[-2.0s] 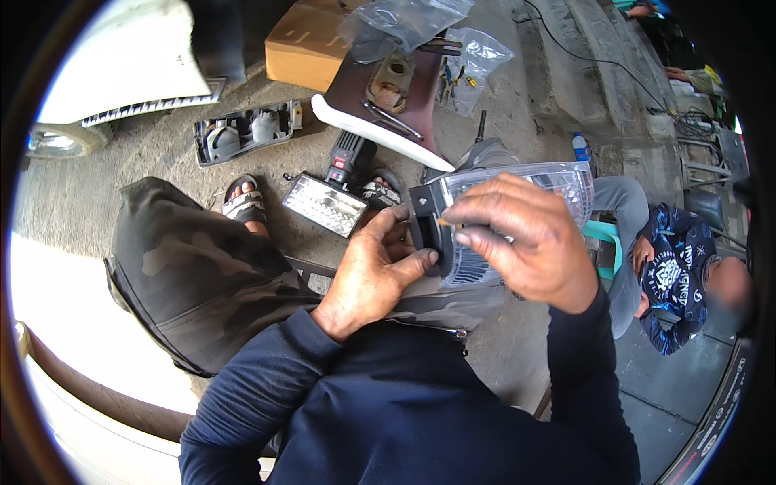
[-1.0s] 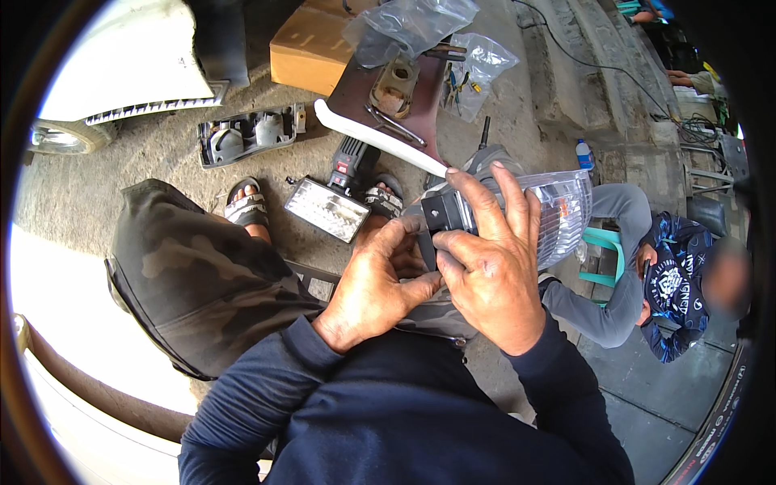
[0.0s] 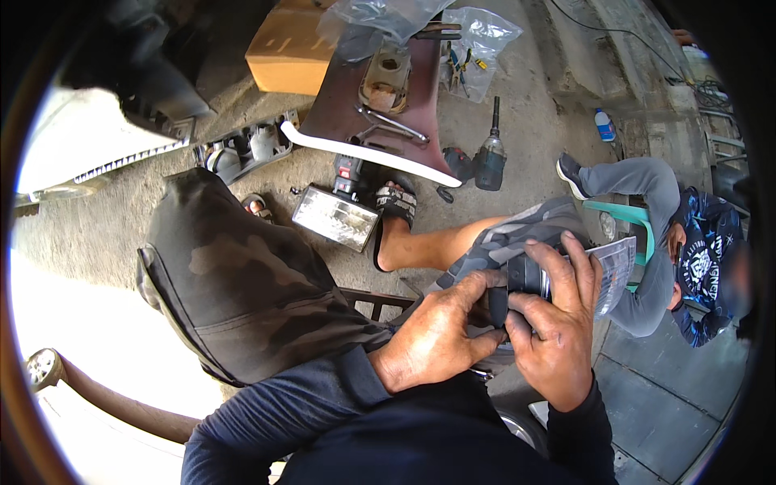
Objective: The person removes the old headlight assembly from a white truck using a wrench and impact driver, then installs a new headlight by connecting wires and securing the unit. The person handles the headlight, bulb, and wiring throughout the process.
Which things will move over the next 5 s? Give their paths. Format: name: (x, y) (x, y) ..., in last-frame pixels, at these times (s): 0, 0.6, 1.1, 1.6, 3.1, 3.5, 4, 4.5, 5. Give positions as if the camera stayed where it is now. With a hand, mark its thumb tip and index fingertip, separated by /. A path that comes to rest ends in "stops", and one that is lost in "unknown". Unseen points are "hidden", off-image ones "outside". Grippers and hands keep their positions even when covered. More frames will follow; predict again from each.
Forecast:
clear-lens headlight assembly: (570, 279) (571, 282) (569, 254) (564, 253) (516, 274) (523, 278) (524, 264) (528, 257) (527, 250)
rusty metal bracket: hidden hidden hidden hidden (426, 273) (433, 283) (420, 290) (417, 289) hidden
left hand: (496, 340)/(499, 277) (493, 339)/(498, 283) (472, 317)/(465, 263) (474, 322)/(464, 266) (417, 302)/(405, 255) (431, 315)/(410, 252) (436, 325)/(426, 268) (433, 313)/(422, 267) (446, 325)/(427, 280)
right hand: (513, 321)/(517, 308) (513, 315)/(519, 311) (489, 291)/(492, 279) (489, 295)/(492, 275) (468, 311)/(465, 301) (474, 320)/(475, 310) (463, 317)/(470, 307) (451, 304)/(459, 293) (447, 313)/(449, 300)

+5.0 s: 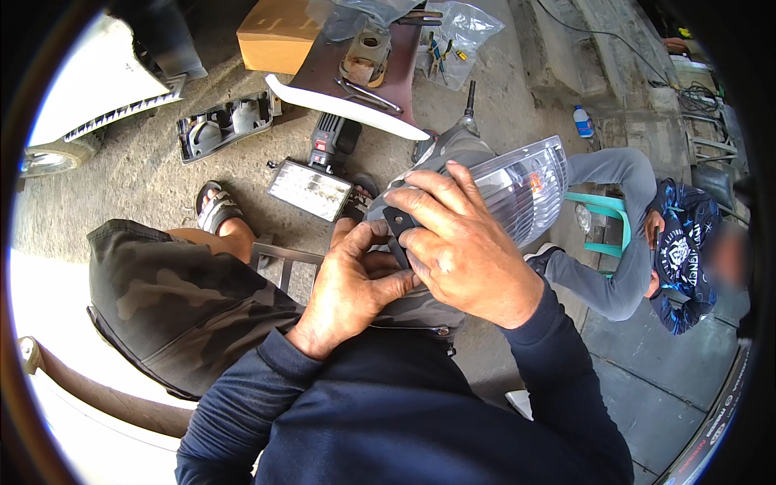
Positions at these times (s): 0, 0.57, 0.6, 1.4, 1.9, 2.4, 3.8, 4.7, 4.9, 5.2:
clear-lens headlight assembly: (497, 200) (499, 208) (499, 202) (496, 200) (495, 201) (497, 202) (507, 206) (553, 284) (538, 274) (525, 293)
left hand: (416, 278)/(397, 235) (407, 285)/(396, 239) (407, 284)/(396, 237) (407, 285)/(394, 236) (401, 284)/(390, 234) (395, 280)/(393, 236) (403, 263)/(406, 215) (493, 270)/(538, 197) (496, 241)/(521, 157) (495, 250)/(525, 183)
right hand: (417, 263)/(419, 248) (421, 275)/(424, 262) (420, 273)/(423, 261) (418, 264)/(418, 251) (410, 257)/(410, 241) (416, 249)/(416, 238) (435, 236)/(418, 197) (530, 278)/(572, 242) (507, 290)/(531, 241) (579, 220)/(570, 153)

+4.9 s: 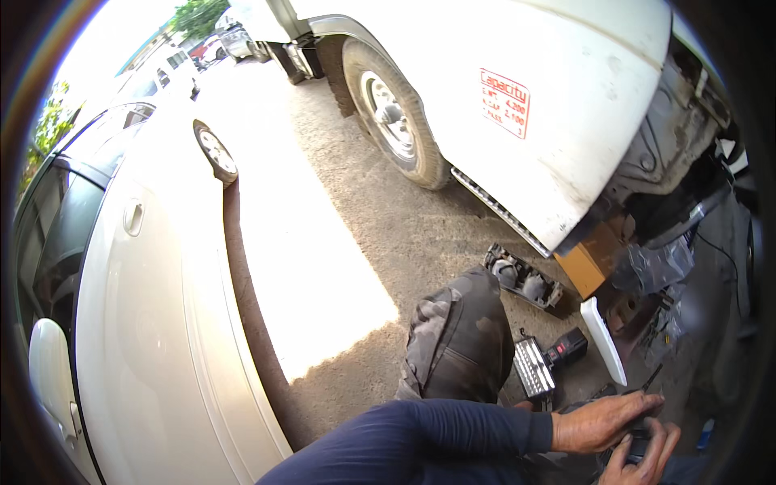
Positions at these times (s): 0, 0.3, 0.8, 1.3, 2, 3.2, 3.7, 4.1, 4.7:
clear-lens headlight assembly: (637, 443) (627, 450) (610, 462) (593, 473) (604, 429) (608, 421) (615, 422) (614, 412) (605, 435)
rusty metal bracket: hidden hidden hidden (619, 438) (594, 409) (600, 416) (626, 418) (628, 409) (587, 414)
Y-shaped socket wrench: (609, 331) (609, 331) (609, 331) (609, 331) (599, 329) (642, 319) (630, 338) (622, 352) (610, 369)
left hand: (625, 432)/(659, 391) (619, 442)/(653, 409) (603, 450)/(640, 424) (575, 439)/(613, 426) (584, 410)/(592, 392) (586, 413)/(598, 398) (594, 426)/(617, 404) (596, 421)/(618, 398) (581, 425)/(588, 393)
right hand: (628, 433)/(646, 417) (663, 425)/(675, 397) (642, 435)/(653, 411) (597, 456)/(621, 421) (604, 348)/(602, 328) (641, 328)/(643, 321) (618, 360)/(615, 361) (609, 361)/(605, 367) (611, 357)/(608, 360)

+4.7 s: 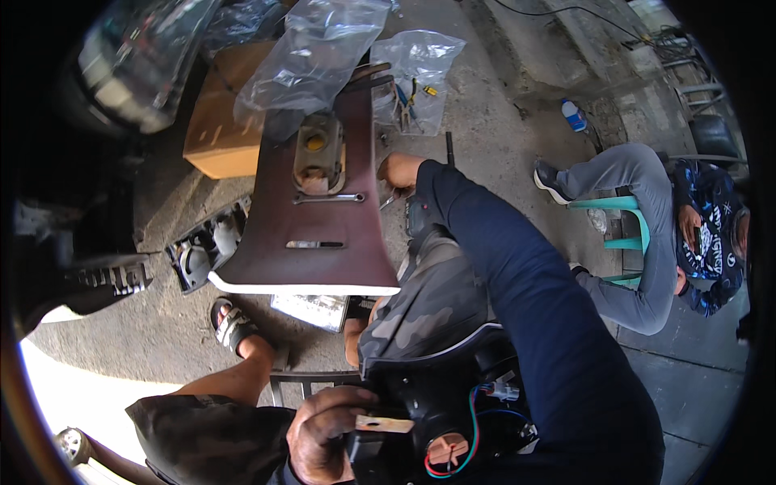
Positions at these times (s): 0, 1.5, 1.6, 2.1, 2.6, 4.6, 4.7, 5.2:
clear-lens headlight assembly: (443, 412) (464, 387) (466, 388) (427, 418) (366, 428) (205, 408) (213, 411) (288, 482)
rusty metal bracket: (383, 424) (424, 417) (431, 415) (290, 440) (160, 420) (94, 378) (109, 372) (280, 462)
Y-shaped socket wrench: (394, 196) (374, 213) stops
cordless impact driver: (450, 158) (451, 203) (450, 205) (447, 198) stops
silver combination wrench: hidden hidden hidden hidden hidden (414, 430) (414, 429) outside
left hand: (393, 432)/(349, 416) (416, 422)/(390, 403) (426, 422)/(404, 402) (298, 479)/(264, 416) (238, 414)/(196, 368) (120, 430)/(91, 410) (133, 432)/(96, 408) (256, 484)/(252, 480)
right hand: (383, 181)/(383, 186) (437, 196)/(436, 190) (438, 191)/(439, 188) (470, 201)/(478, 193) (443, 327)/(444, 323) (464, 434)/(466, 421) (457, 430)/(464, 421) outside

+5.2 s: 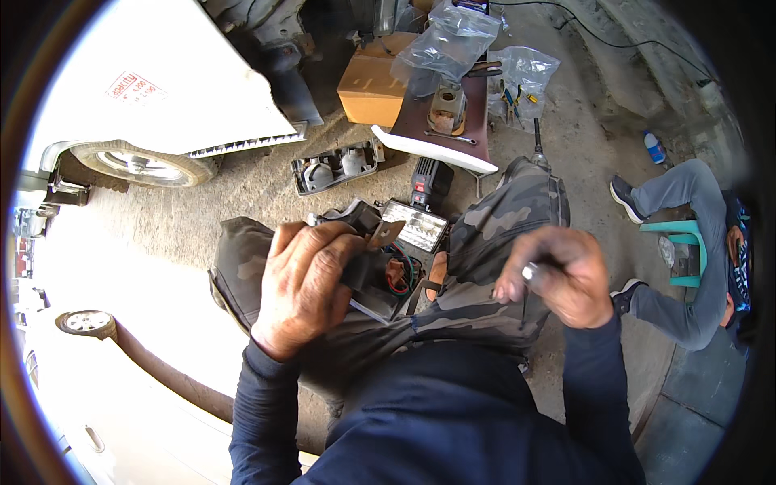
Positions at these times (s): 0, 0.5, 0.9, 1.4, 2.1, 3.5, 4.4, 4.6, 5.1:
clear-lens headlight assembly: (376, 267) (371, 280) (368, 283) (371, 277) (404, 293) (370, 273) (378, 242) (387, 240) (394, 249)
rusty metal bracket: (384, 235) (413, 301) (411, 302) (422, 290) (388, 275) hidden hidden hidden hidden
silver combination wrench: (531, 274) (437, 268) (456, 280) (484, 283) (537, 314) (519, 314) stops
left hand: (336, 277)/(354, 236) (377, 324)/(384, 304) (381, 333)/(388, 311) (393, 325)/(397, 302) (374, 297)/(373, 276) (399, 325)/(405, 312) (372, 224)/(370, 199) (379, 222)/(373, 202) (384, 233)/(386, 202)
right hand: (527, 281)/(511, 269) (422, 259)/(414, 258) (423, 254)/(417, 256) (455, 256)/(447, 263) (532, 315)/(537, 307) (407, 290)/(416, 280) (381, 189)/(381, 189) (394, 189)/(394, 187) (395, 198)/(398, 200)

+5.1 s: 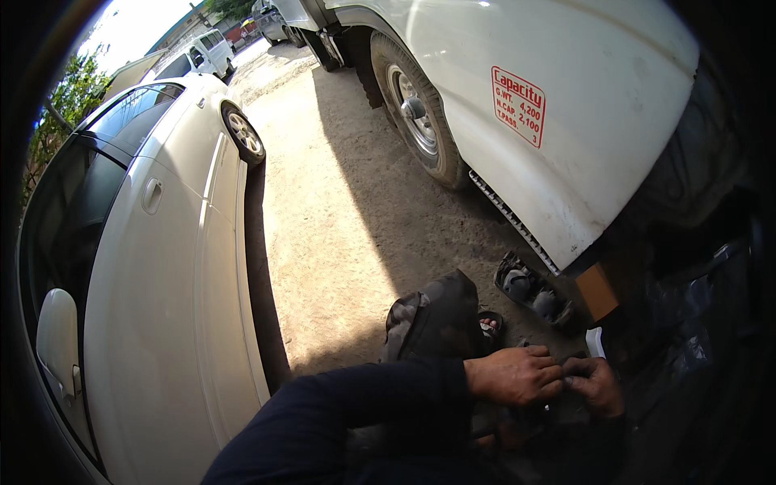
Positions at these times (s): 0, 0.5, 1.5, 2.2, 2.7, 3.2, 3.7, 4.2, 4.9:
clear-lens headlight assembly: (530, 412) (530, 414) (530, 415) (530, 415) (528, 415) (531, 410) (539, 401) (539, 395) (540, 393)
left hand: (537, 398)/(559, 382) (537, 397)/(556, 383) (541, 397)/(553, 382) (542, 396)/(553, 382) (538, 395)/(560, 378) (534, 389)/(552, 378) (531, 387)/(555, 376) (528, 381)/(554, 372) (529, 378)/(555, 369)
right hand: (564, 385)/(562, 385) (563, 377)/(563, 384) (568, 380)/(564, 381) (565, 381)/(564, 381) (567, 385)/(564, 382) (568, 376)/(558, 370) (557, 373)/(550, 369) (559, 368)/(553, 369) (554, 368)/(554, 357)

